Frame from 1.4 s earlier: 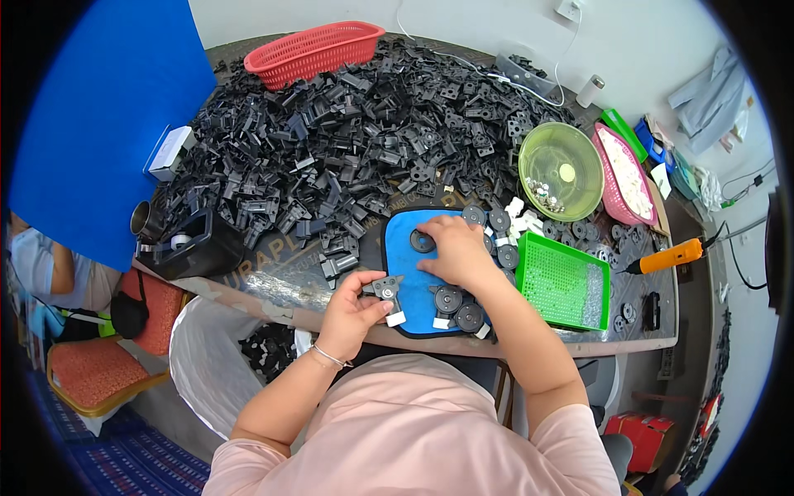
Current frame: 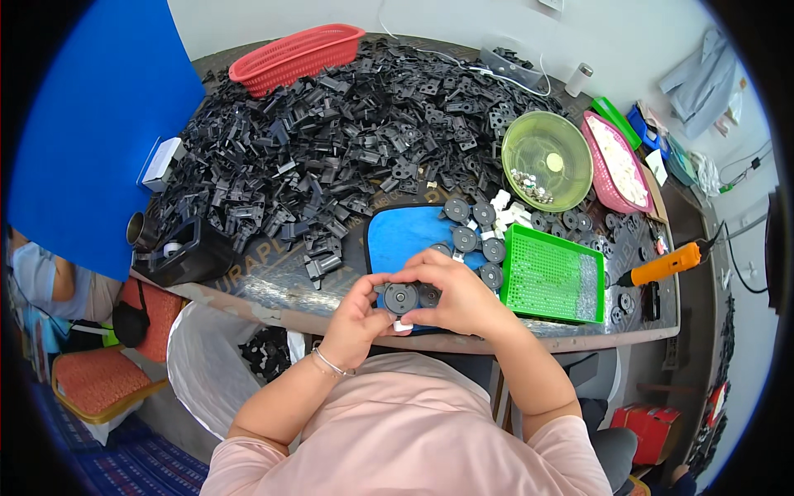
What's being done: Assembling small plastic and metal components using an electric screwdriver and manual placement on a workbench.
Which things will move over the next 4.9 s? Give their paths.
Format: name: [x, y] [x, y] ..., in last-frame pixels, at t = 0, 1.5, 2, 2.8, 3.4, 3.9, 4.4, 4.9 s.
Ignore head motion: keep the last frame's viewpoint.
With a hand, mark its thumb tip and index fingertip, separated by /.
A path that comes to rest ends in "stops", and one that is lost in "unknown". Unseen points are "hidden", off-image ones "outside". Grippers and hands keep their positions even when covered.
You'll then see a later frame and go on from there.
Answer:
orange electric screwdriver: [664, 265] [644, 284] [627, 277] [634, 312] [625, 314] [631, 315] [629, 322] [632, 337]
dark gray plastic disc: [399, 296] [492, 328] stops
black bracket with white tab: [401, 312] [484, 340] [483, 339] hidden hidden hidden hidden hidden
left hand: [394, 314]/[394, 277] [498, 337]/[495, 315] stops
right hand: [408, 320]/[396, 280] [600, 269]/[612, 258] [587, 265]/[599, 256] [604, 324]/[604, 299] [580, 328]/[580, 308] [608, 335]/[606, 304] [621, 338]/[618, 310] [631, 354]/[628, 323]

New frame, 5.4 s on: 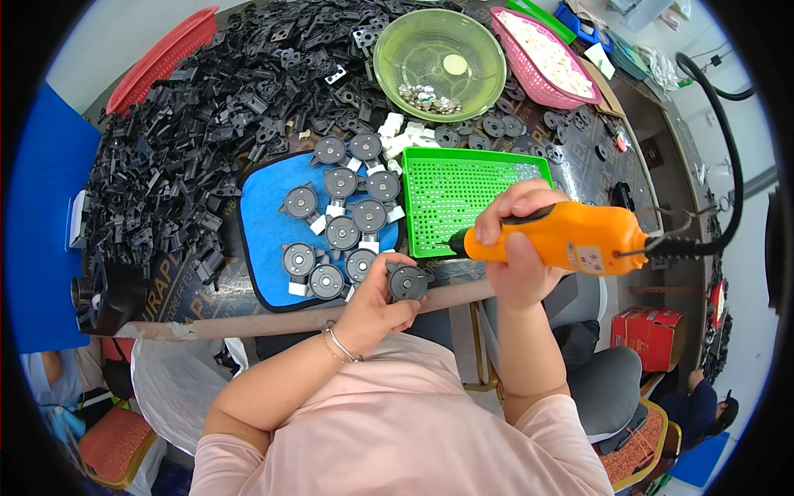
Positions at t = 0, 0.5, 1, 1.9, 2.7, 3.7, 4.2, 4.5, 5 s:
orange electric screwdriver: [558, 238] [545, 226] [579, 264] [544, 307] [577, 217] [553, 204] [615, 270] [608, 279] [587, 272]
dark gray plastic disc: [408, 283] [410, 282] [410, 279] [407, 276] [414, 216] hidden hidden hidden hidden
left hand: [417, 308]/[412, 264] [420, 310]/[413, 263] [423, 304]/[412, 258] [422, 301]/[410, 262] [404, 225]/[420, 192] [410, 284]/[394, 235] [409, 282]/[391, 234] [413, 282]/[396, 236] [413, 286]/[397, 242]
right hand: [495, 234]/[520, 209] [490, 224]/[502, 198] [573, 277]/[567, 231] [478, 337]/[488, 291] [527, 211]/[540, 184] [498, 198]/[511, 177] [593, 284]/[585, 230] [571, 293]/[569, 233] [534, 299]/[537, 241]

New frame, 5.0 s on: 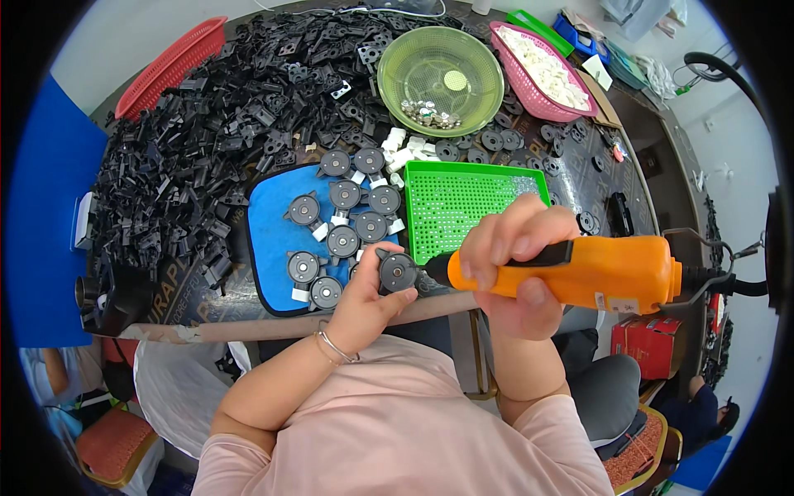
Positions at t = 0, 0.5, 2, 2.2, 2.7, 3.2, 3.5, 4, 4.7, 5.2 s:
orange electric screwdriver: [564, 272] [641, 198] [632, 170] stops
gray wheel assembly: [397, 272] [296, 238] hidden hidden hidden hidden hidden hidden hidden hidden
bunch of gray wheel assemblies: [323, 267] [323, 267] [333, 221] [301, 176] [156, 69] stops
bunch of gray wheel assemblies: [349, 188] [349, 188] [349, 188] [349, 188] [349, 188] [349, 188] [347, 194] [349, 176] [198, 84] [124, 67]
left hand: [414, 294]/[399, 252] [319, 257]/[295, 217] [321, 227]/[324, 205] [274, 187]/[280, 160] [136, 55]/[131, 53] [244, 161]/[255, 133] [344, 238]/[341, 157] [339, 196]/[343, 174] [165, 83]/[163, 81] [163, 73]/[165, 78]
right hand: [523, 300]/[526, 248] [630, 185]/[637, 170] [348, 237]/[329, 191] [290, 195]/[284, 151] [176, 11]/outside [378, 170]/[360, 140] [383, 222]/[367, 174] [378, 191]/[369, 159] [222, 64]/[231, 71] [239, 31]/[248, 33]

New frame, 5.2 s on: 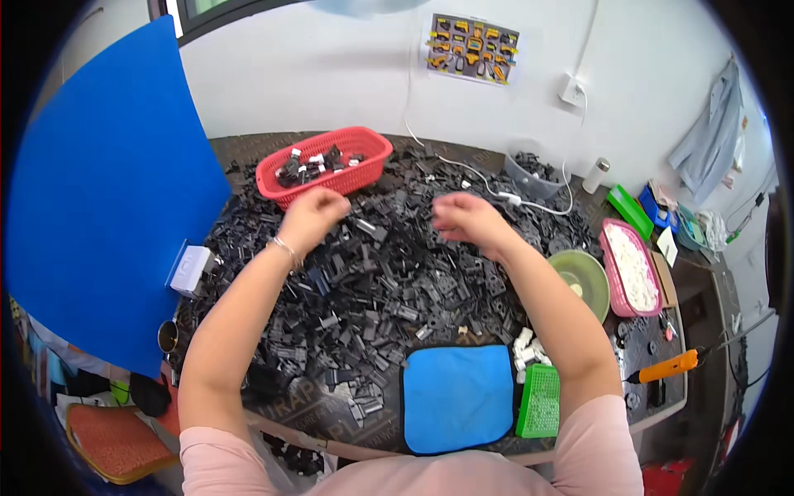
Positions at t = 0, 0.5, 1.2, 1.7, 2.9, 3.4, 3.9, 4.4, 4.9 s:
black plastic bracket: hidden hidden hidden [418, 320] [449, 410] [442, 401] [445, 418] [433, 411] [434, 414]
black plate with holes: hidden hidden hidden [478, 361] [454, 410] hidden hidden hidden hidden
black plate with holes: hidden hidden hidden hidden hidden hidden [476, 316] [469, 409] [473, 407]
left hand: [347, 204]/[343, 205] [423, 322]/[427, 289] [406, 306]/[421, 288] [417, 331]/[424, 306] [442, 416]/[447, 400] [435, 403]/[438, 393] [442, 417]/[445, 408] [428, 411]/[430, 402] [431, 365]/[432, 351]
right hand: [437, 209]/[435, 204] [460, 330]/[456, 303] [454, 325]/[454, 307] [493, 362]/[492, 351] [465, 412]/[464, 405] [504, 384]/[509, 374] [475, 324]/[482, 307] [468, 422]/[473, 400] [468, 415]/[474, 394]

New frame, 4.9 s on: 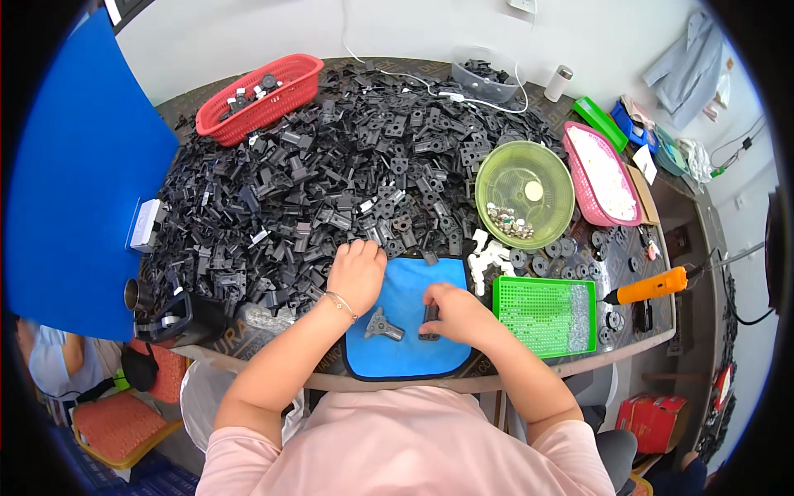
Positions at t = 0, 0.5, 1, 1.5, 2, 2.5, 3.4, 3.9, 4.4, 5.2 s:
black plastic bracket: hidden hidden [342, 202] [390, 304] [400, 303] [411, 302] [392, 292] [395, 294] [410, 294] [388, 287]
black plate with holes: [429, 320] [428, 319] [429, 307] [404, 300] [406, 298] [410, 302] hidden hidden hidden hidden
left hand: [379, 274]/[378, 259] [350, 264]/[359, 257] [338, 212]/[339, 204] [397, 263]/[404, 287] [405, 313]/[412, 291] [399, 315]/[400, 295] [381, 298]/[380, 284] [391, 302]/[394, 287] [403, 305]/[404, 291] [394, 296]/[384, 277]
right hand: [425, 330]/[429, 305] [436, 318]/[434, 304] [442, 308]/[439, 298] [418, 293]/[413, 280] [417, 296]/[419, 280] [419, 308]/[417, 295] [474, 270]/[474, 258] [408, 306]/[406, 293] [410, 309]/[408, 295] [390, 346]/[393, 324]

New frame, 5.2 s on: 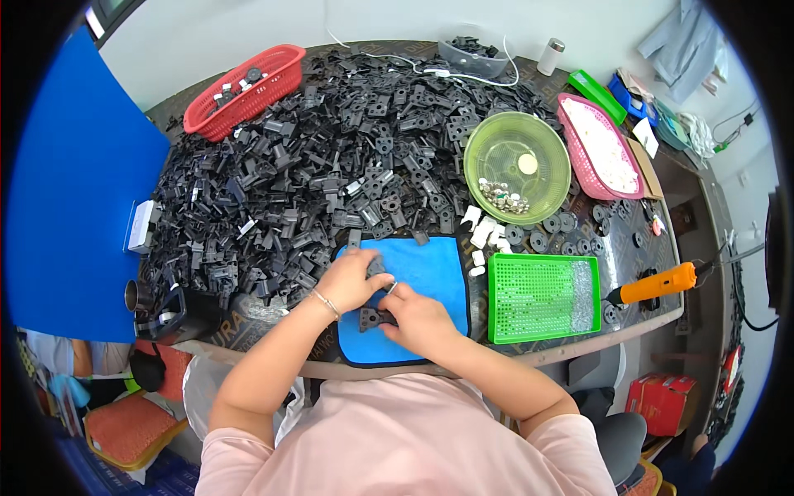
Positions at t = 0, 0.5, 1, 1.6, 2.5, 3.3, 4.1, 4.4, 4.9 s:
round green mesh basket: [517, 167] [517, 167] [517, 167] [517, 167] [418, 207] [359, 262] [293, 260] [299, 258] [314, 261]
black plastic bracket: [375, 319] [387, 286] [422, 280] [428, 274] hidden hidden [409, 257] stops
handful of small metal pieces: hidden hidden hidden hidden hidden [347, 293] [434, 317] [431, 323] [438, 322]
left hand: [387, 279]/[376, 259] [386, 300]/[385, 272] [414, 288]/[423, 270] [416, 286]/[426, 274] [397, 276]/[383, 219] [354, 321]/[342, 282] [272, 320]/[266, 273] [275, 320]/[268, 271] [287, 323]/[276, 269]
right hand: [384, 330]/[387, 307] [475, 276]/[470, 262] [425, 292]/[426, 279] [488, 239]/[498, 221] [466, 237]/[477, 203] [344, 313]/[336, 293] [438, 325]/[433, 319] [441, 327]/[436, 323] [445, 302]/[437, 292]

